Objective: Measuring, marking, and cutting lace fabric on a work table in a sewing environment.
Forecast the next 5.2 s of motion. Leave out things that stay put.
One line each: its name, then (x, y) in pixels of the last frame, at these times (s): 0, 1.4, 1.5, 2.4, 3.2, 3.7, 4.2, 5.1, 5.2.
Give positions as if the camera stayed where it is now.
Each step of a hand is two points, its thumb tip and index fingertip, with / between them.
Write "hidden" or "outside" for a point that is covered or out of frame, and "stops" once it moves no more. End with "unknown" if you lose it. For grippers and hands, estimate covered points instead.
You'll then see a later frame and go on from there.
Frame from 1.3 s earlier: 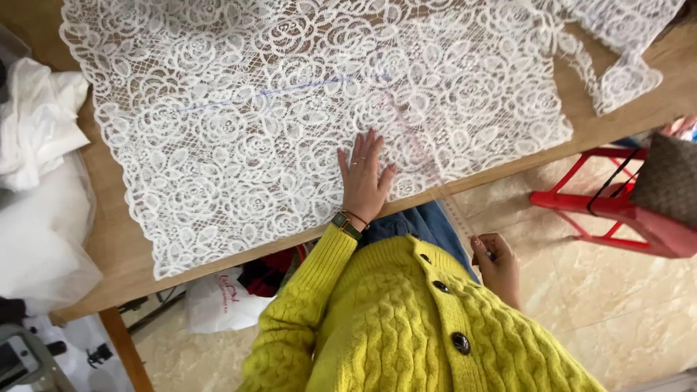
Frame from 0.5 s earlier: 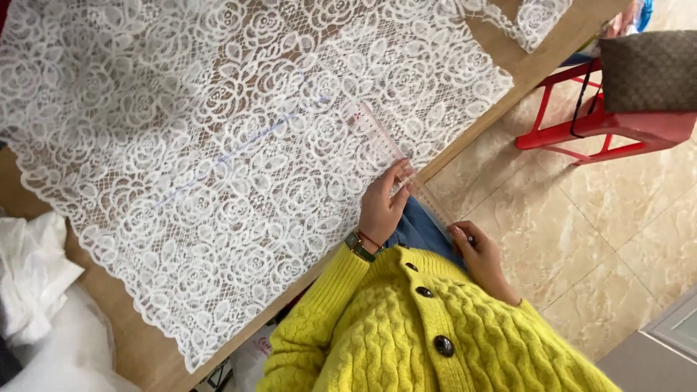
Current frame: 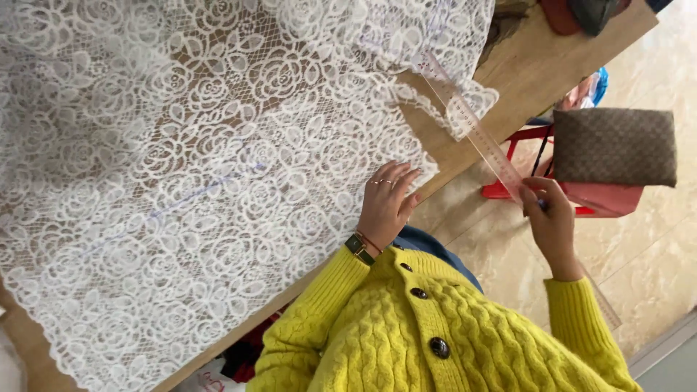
long clear ruler with red markings: (517, 187) (568, 111) (568, 112) (575, 114) (513, 155) (390, 292) (372, 318) (365, 322) (364, 321)
blue pen: (541, 203) (591, 111) (591, 112) (588, 111) (469, 212) (398, 272) (376, 295) (363, 259) (338, 247)
left hand: (419, 192)/(419, 173) (461, 119)/(440, 85) (460, 119)/(440, 85) (460, 117)/(442, 82) (441, 133)/(406, 104) (330, 239)/(300, 218) (312, 241)/(293, 216) (320, 248)/(297, 225) (319, 248)/(298, 225)
right hand: (522, 190)/(524, 185) (567, 108)/(571, 110) (566, 108)/(571, 113) (563, 104)/(567, 109) (542, 159)/(549, 177) (377, 266)/(377, 268) (360, 284)/(357, 289) (362, 245)/(350, 243) (359, 233)/(338, 231)

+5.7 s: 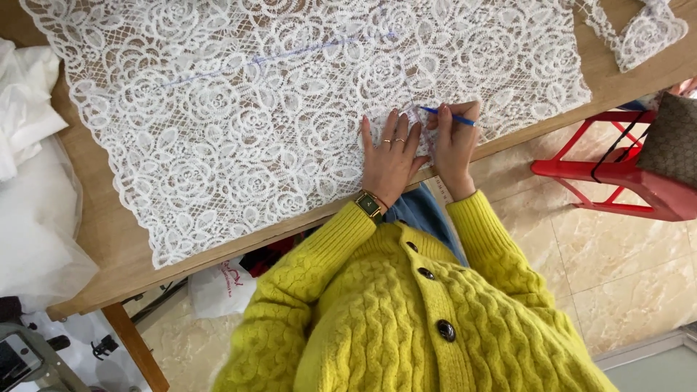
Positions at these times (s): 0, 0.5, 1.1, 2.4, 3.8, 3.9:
long clear ruler with red markings: (452, 223) (450, 222) (461, 244) (386, 266) (374, 255) (372, 253)
blue pen: (448, 115) (444, 117) (488, 213) (394, 257) (358, 146) (359, 146)
left hand: (431, 151)/(418, 122) (428, 155)/(419, 124) (423, 153)/(416, 125) (343, 177)/(350, 155) (355, 194)/(342, 152) (354, 196)/(345, 155)
right hand: (446, 106)/(446, 109) (439, 108)/(439, 113) (480, 210)/(468, 204) (386, 246)/(381, 243) (351, 136)/(354, 140) (352, 135)/(354, 141)

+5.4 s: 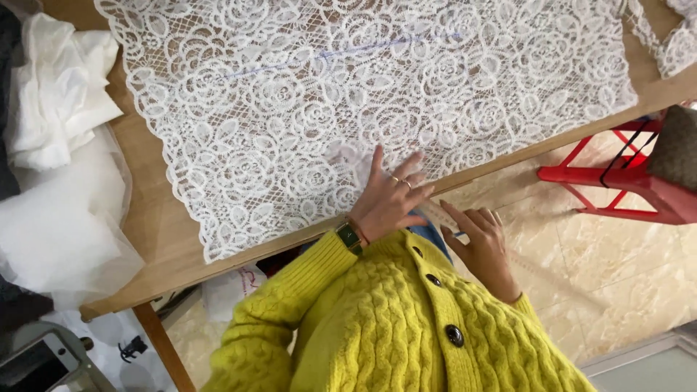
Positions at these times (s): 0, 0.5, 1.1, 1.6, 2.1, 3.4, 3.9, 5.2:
long clear ruler with red markings: (463, 231) (450, 129) (443, 126) (445, 125) (442, 127) (437, 128) (437, 127) (334, 116)
blue pen: (458, 233) (551, 103) (547, 93) (548, 94) (436, 119) (421, 125) (538, 80) (515, 180)
left hand: (432, 219)/(434, 182) (383, 163)/(368, 142) (431, 166)/(414, 142) (430, 166)/(415, 143) (459, 158)/(433, 138) (460, 158)/(436, 135) (459, 157)/(436, 132) (391, 149)/(410, 137)
right hand: (444, 226)/(444, 204) (521, 113)/(531, 87) (516, 110)/(529, 87) (517, 110)/(529, 90) (430, 115)/(424, 125) (419, 123)/(414, 126) (542, 80)/(525, 86) (483, 183)/(478, 175)

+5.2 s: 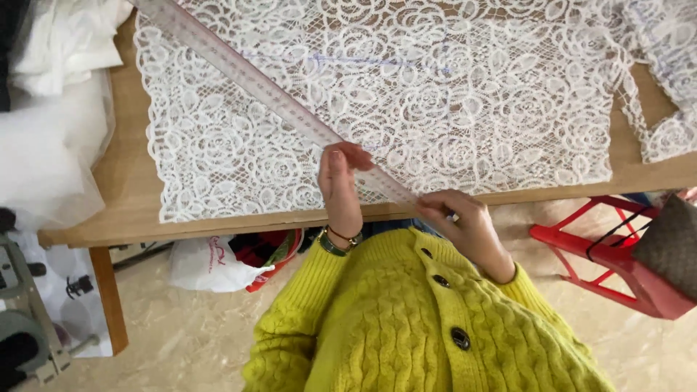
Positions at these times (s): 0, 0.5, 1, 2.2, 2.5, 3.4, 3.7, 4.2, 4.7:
long clear ruler with red markings: (289, 109) (317, 78) (352, 81) (359, 116) (357, 105) (305, 166) (294, 163) (303, 160) (305, 161)
blue pen: (451, 217) (372, 207) (384, 187) (399, 210) (403, 215) (479, 150) (444, 145) (371, 145) hidden
left hand: (333, 153)/(357, 148) (340, 140)/(345, 146) (355, 141)/(349, 139) (363, 135)/(357, 139) (372, 154)/(370, 155) (267, 171)/(262, 171) (253, 165)/(244, 165) (254, 159)/(248, 160) (252, 165)/(247, 160)
right hand: (421, 211)/(419, 203) (350, 199)/(353, 190) (412, 179)/(393, 167) (403, 217)/(393, 207) (387, 209)/(400, 190) (470, 141)/(455, 129) (453, 137)/(435, 142) (372, 139)/(365, 146) (494, 139)/(482, 140)

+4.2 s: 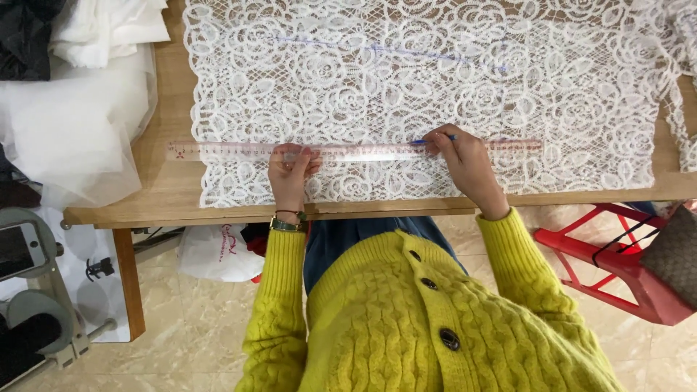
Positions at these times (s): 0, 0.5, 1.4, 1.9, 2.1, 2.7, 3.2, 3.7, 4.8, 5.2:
long clear ruler with red markings: (355, 151) (358, 153) outside (437, 123) (433, 123) (428, 128) (415, 86) (452, 48) (456, 76) (461, 68)
blue pen: (433, 139) hidden hidden (435, 224) (446, 199) (507, 155) (490, 159) (549, 178) (492, 163) (489, 102)
left hand: (306, 147)/(299, 148) (305, 153)/(300, 148) outside (401, 136)/(420, 114) (401, 132)/(425, 111) (411, 134)/(438, 118) (422, 80)/(432, 71) (457, 51)/(448, 42) (466, 80)/(452, 68) (467, 81)/(453, 68)
right hand: (437, 133)/(426, 140) (564, 139)/(548, 140) (416, 203)/(413, 184) (456, 216)/(448, 194) (451, 205)/(444, 191) (503, 162)/(506, 143) (501, 165)/(487, 151) (569, 191)/(547, 174) (498, 158)/(488, 162) (490, 94)/(483, 110)

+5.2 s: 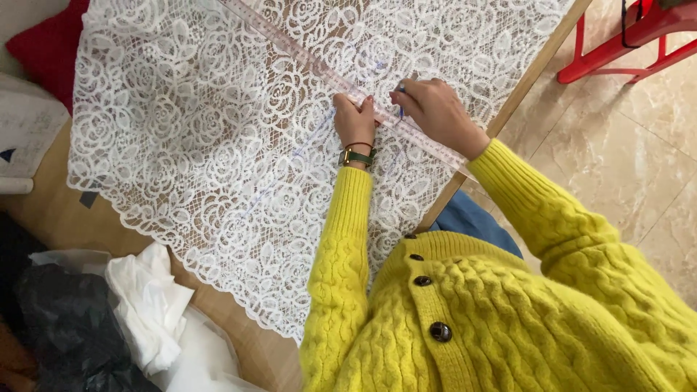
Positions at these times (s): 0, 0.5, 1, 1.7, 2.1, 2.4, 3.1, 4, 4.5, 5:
long clear ruler with red markings: (359, 98) (360, 100) (282, 125) (390, 148) (390, 148) (390, 150) (391, 149) (391, 152) (393, 152) (389, 159)
blue pen: (401, 102) (538, 132) (479, 141) (454, 115) (451, 115) (448, 116) (457, 94) (426, 138) (407, 165) (397, 220)
left hand: (373, 99)/(356, 104) (361, 96)/(354, 98) (281, 113)/(285, 96) (383, 168)/(383, 147) (383, 168)/(384, 145) (380, 167)/(381, 144) (384, 166)/(383, 145) stops
right hand: (394, 100)/(404, 110) (548, 121)/(530, 128) (490, 138)/(473, 139) (458, 121)/(445, 110) (456, 120)/(442, 108) (447, 121)/(437, 107) (463, 87)/(449, 89) (429, 141)/(419, 137) (403, 164)/(408, 170) (400, 227)/(391, 225)

